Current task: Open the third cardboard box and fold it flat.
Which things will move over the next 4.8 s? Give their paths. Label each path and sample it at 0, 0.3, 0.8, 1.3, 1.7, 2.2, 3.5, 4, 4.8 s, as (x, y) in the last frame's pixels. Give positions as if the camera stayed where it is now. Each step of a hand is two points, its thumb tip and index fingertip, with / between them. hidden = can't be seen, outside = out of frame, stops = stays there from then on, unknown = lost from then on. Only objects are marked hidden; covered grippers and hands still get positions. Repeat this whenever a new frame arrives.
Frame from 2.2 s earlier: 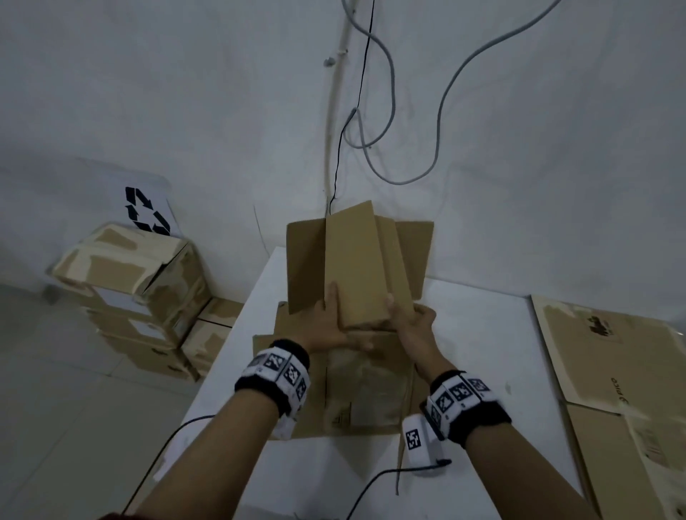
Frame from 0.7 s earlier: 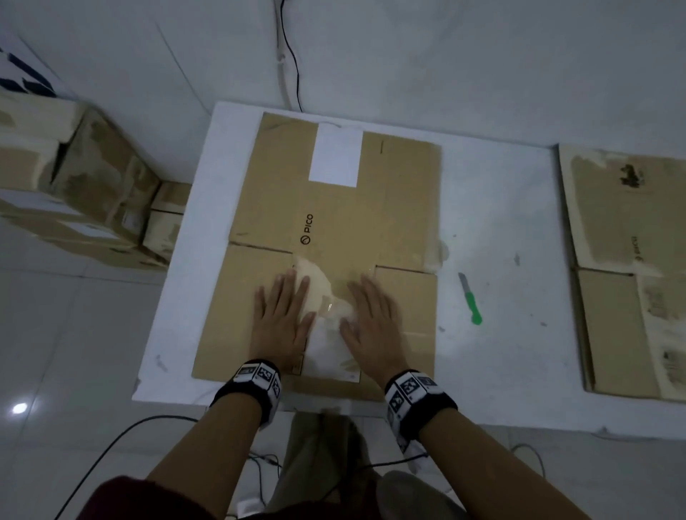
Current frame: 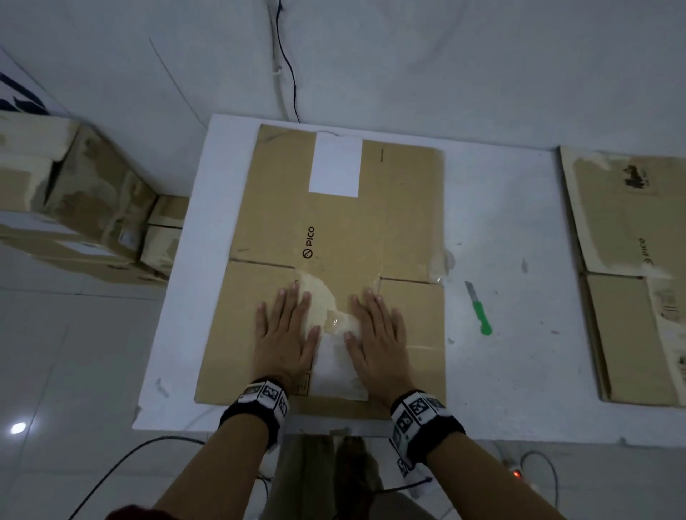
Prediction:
PICO cardboard box with white labels: (330, 268) (335, 268) (334, 269) (338, 275) (335, 267) (336, 268) (347, 292) (501, 296) outside
left hand: (316, 327)/(306, 296) (324, 262)/(315, 238) (332, 227)/(322, 213) (335, 166)/(325, 145) (315, 210)/(305, 187) (296, 259)/(283, 232) (265, 266)/(256, 269) (404, 282)/(393, 291) (631, 255)/(608, 258)
right hand: (351, 332)/(355, 300) (358, 267)/(370, 240) (361, 232)/(373, 212) (362, 171)/(383, 153) (382, 219)/(393, 193) (394, 273)/(406, 245) (440, 276)/(455, 258) (608, 256)/(616, 227) outside

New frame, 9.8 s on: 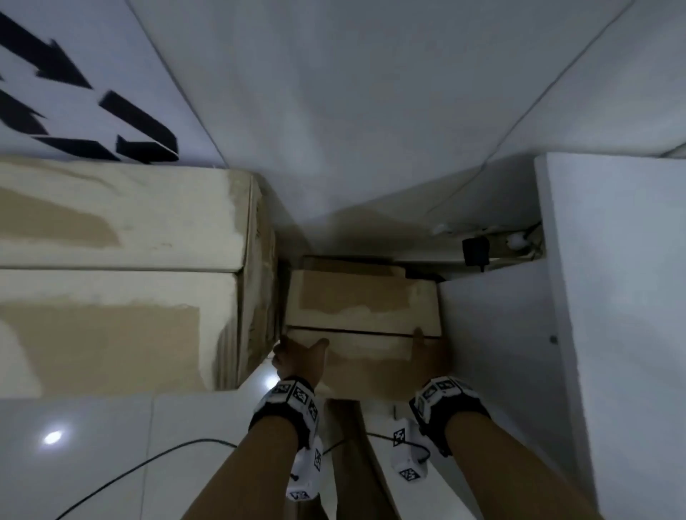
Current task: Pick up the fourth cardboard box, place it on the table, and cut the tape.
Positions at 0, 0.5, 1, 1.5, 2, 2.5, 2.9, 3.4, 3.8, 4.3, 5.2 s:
taped PICO cardboard box with battery mark: (363, 333) (352, 484) outside outside outside outside outside outside outside outside outside
left hand: (324, 339)/(277, 335) (250, 506)/outside outside unknown
right hand: (417, 324)/(427, 333) (464, 480)/(480, 506) outside unknown

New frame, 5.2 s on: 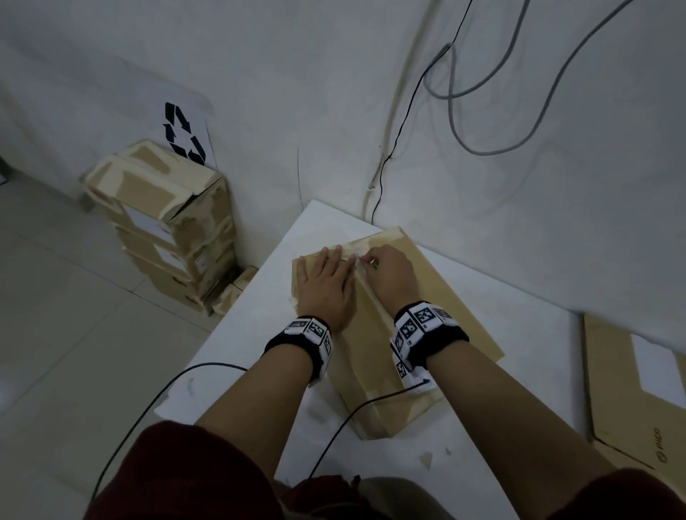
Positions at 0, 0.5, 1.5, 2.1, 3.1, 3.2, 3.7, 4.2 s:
green utility knife: (371, 263) (405, 319) (459, 392) (470, 398) (476, 412) (478, 412) (450, 414) (472, 425)
left hand: (351, 274)/(352, 254) (351, 275)/(351, 253) (395, 333)/(396, 305) (434, 418)/(434, 365) (420, 420)/(443, 371) (420, 419)/(443, 371) (418, 419)/(443, 373) (379, 389)/(418, 366)
right hand: (365, 257)/(365, 261) (413, 320)/(405, 322) (467, 395)/(453, 387) (467, 394)/(455, 386) (470, 407)/(460, 398) (471, 408)/(462, 401) (445, 420)/(444, 414) (470, 417)/(472, 415)

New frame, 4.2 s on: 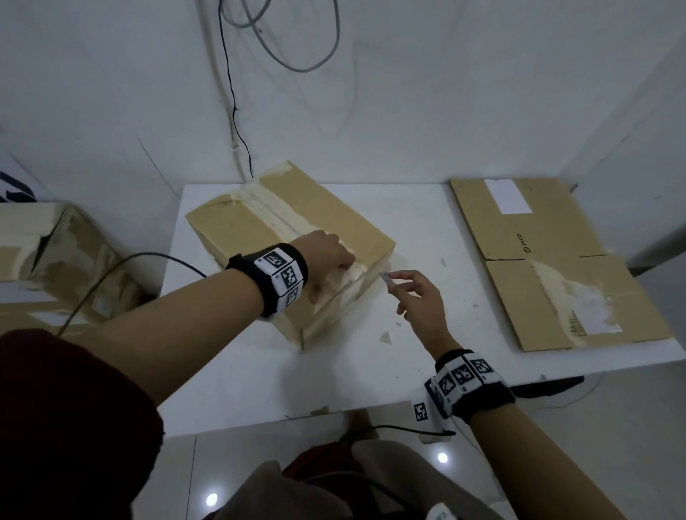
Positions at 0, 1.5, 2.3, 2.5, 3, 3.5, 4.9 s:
taped PICO cardboard box with battery mark: (292, 247) (282, 251) (280, 249) (282, 245) (294, 249) (313, 269) (305, 276)
green utility knife: (392, 283) (350, 301) (399, 287) (401, 276) (380, 263) (411, 257) (406, 262)
left hand: (318, 300)/(340, 268) (331, 290)/(325, 266) (327, 290)/(320, 269) (337, 268)/(314, 251) (316, 264)/(298, 254) (290, 264)/(276, 253) (360, 304)/(345, 262)
right hand: (389, 279)/(390, 277) (341, 296)/(339, 300) (391, 282)/(387, 281) (396, 272)/(392, 271) (384, 263)/(382, 266) (413, 254)/(411, 255) (402, 261)/(392, 268)

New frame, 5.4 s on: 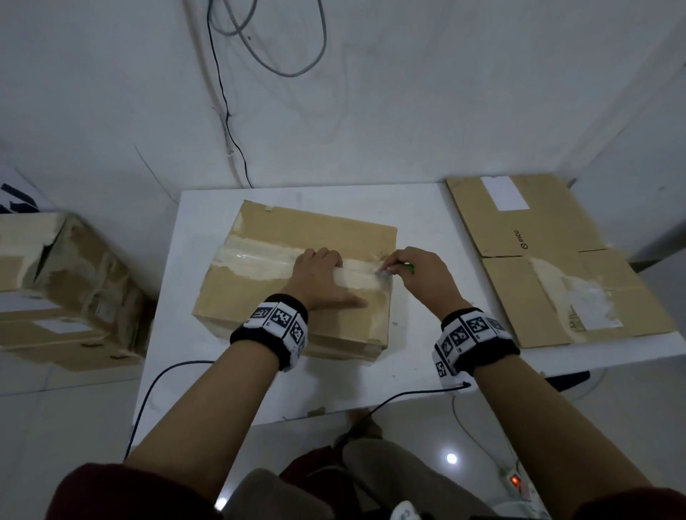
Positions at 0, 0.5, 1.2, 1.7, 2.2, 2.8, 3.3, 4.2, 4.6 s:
taped PICO cardboard box with battery mark: (299, 278) (299, 280) (288, 252) (291, 270) (288, 267) (287, 271) (289, 272) (292, 266) (292, 266)
green utility knife: (401, 266) (402, 273) (410, 270) (398, 252) (392, 230) (390, 230) (389, 230) (392, 247) (394, 240)
left hand: (365, 304)/(343, 267) (373, 309)/(354, 269) (379, 271)/(337, 258) (349, 331)/(332, 286) (348, 219)/(314, 237) (347, 225)/(331, 225) (346, 229)/(331, 223) (343, 224)/(334, 220) (343, 224)/(333, 216)
right hand: (397, 267)/(386, 274) (400, 269)/(388, 275) (416, 266)/(412, 265) (394, 245)/(394, 250) (390, 226)/(389, 224) (388, 224)/(384, 224) (387, 226)/(384, 225) (382, 244)/(388, 243) (383, 236)/(392, 242)

